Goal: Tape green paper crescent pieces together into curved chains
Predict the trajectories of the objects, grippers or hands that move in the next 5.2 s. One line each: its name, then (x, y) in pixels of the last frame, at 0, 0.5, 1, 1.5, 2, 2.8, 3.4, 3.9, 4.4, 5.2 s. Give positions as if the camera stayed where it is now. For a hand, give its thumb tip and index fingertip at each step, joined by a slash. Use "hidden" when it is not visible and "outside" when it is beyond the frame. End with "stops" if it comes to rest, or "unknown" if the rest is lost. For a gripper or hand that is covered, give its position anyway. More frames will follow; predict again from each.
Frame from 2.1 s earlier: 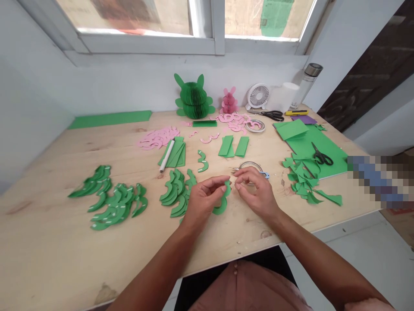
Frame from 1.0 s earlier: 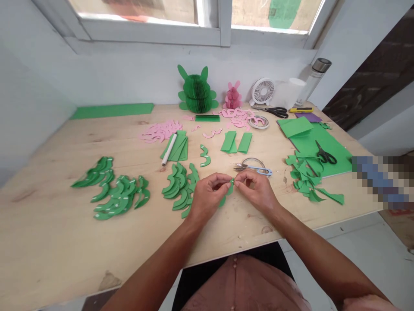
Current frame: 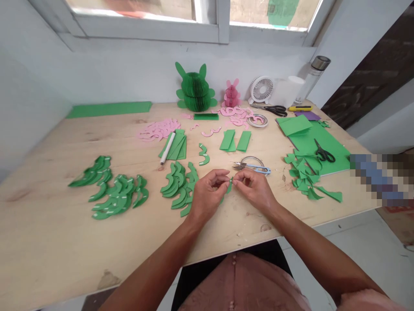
green double-crescent paper piece: (229, 187) (230, 187) (230, 187) (229, 192) (229, 196) stops

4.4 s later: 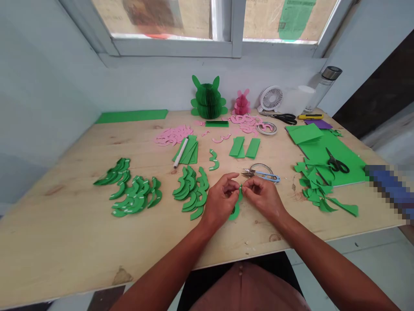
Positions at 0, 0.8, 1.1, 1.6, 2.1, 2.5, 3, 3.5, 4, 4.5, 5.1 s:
green double-crescent paper piece: (238, 201) (237, 202) (237, 201) (238, 202) (238, 202) (237, 201) (239, 199) (241, 198) (242, 192) (235, 187) (235, 187)
left hand: (240, 192)/(239, 176) (238, 191)/(238, 176) (237, 190)/(238, 175) (239, 190)/(237, 176) (240, 190)/(237, 176) (240, 190)/(235, 175) (243, 191)/(238, 175) (242, 193)/(241, 177) (242, 191)/(241, 179) (236, 184)/(232, 175) (236, 183)/(231, 175)
right hand: (243, 189)/(242, 191) (243, 189)/(241, 192) (243, 189)/(241, 192) (244, 188)/(241, 191) (245, 186)/(243, 190) (243, 189)/(242, 189) (245, 186)/(246, 188) (245, 185)/(247, 189) (252, 178)/(251, 183) (263, 170)/(259, 170) (252, 170)/(248, 170)

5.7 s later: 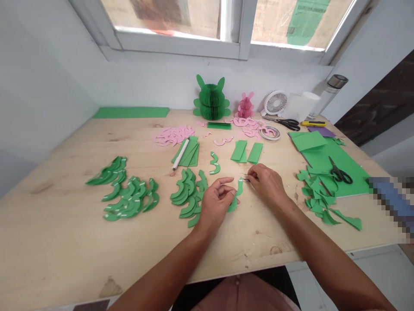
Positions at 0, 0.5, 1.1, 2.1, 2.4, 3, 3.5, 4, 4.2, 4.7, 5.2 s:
green double-crescent paper piece: (237, 194) (237, 195) (237, 195) (234, 191) (237, 188) (235, 187) stops
left hand: (237, 191)/(233, 181) (237, 191)/(233, 181) (237, 190)/(233, 180) (235, 188)/(230, 177) (237, 189)/(236, 186) (235, 187)/(236, 189) (235, 187)/(236, 188) (235, 188)/(235, 189) (236, 188)/(235, 186) (241, 192)/(237, 192) (240, 193)/(236, 192)
right hand: (250, 176)/(249, 178) (250, 175)/(248, 176) (251, 175)/(249, 178) (238, 191)/(239, 194) (241, 185)/(242, 187) (238, 188)/(238, 190) stops

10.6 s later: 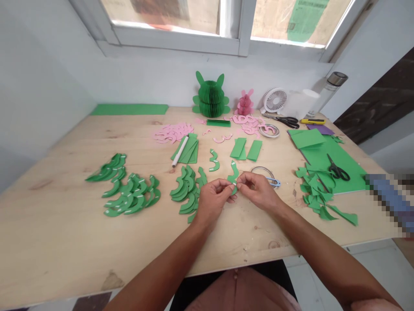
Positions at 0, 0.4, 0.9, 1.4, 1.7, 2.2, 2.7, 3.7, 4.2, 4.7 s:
green double-crescent paper piece: (233, 179) (233, 179) (233, 180) (234, 179) (232, 174) (228, 170) stops
left hand: (237, 186)/(234, 188) (236, 186)/(234, 188) (237, 186)/(233, 189) (237, 186)/(235, 188) (237, 185)/(234, 187) (234, 183)/(229, 179) stops
right hand: (238, 186)/(237, 188) (238, 188)/(238, 188) (237, 189)/(238, 190) (238, 188)/(240, 189) (245, 179)/(244, 181) (256, 173)/(252, 175) (251, 174)/(248, 174) (252, 173)/(247, 172) (251, 172)/(249, 175) (253, 172)/(251, 176)

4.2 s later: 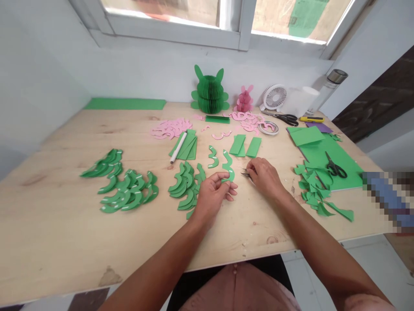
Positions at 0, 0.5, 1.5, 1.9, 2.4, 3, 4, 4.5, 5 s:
right hand: (251, 169)/(249, 172) (253, 169)/(250, 172) (252, 169)/(248, 172) (252, 170)/(250, 174) (253, 171)/(251, 174) (251, 165)/(252, 170) (232, 175)/(233, 177) stops

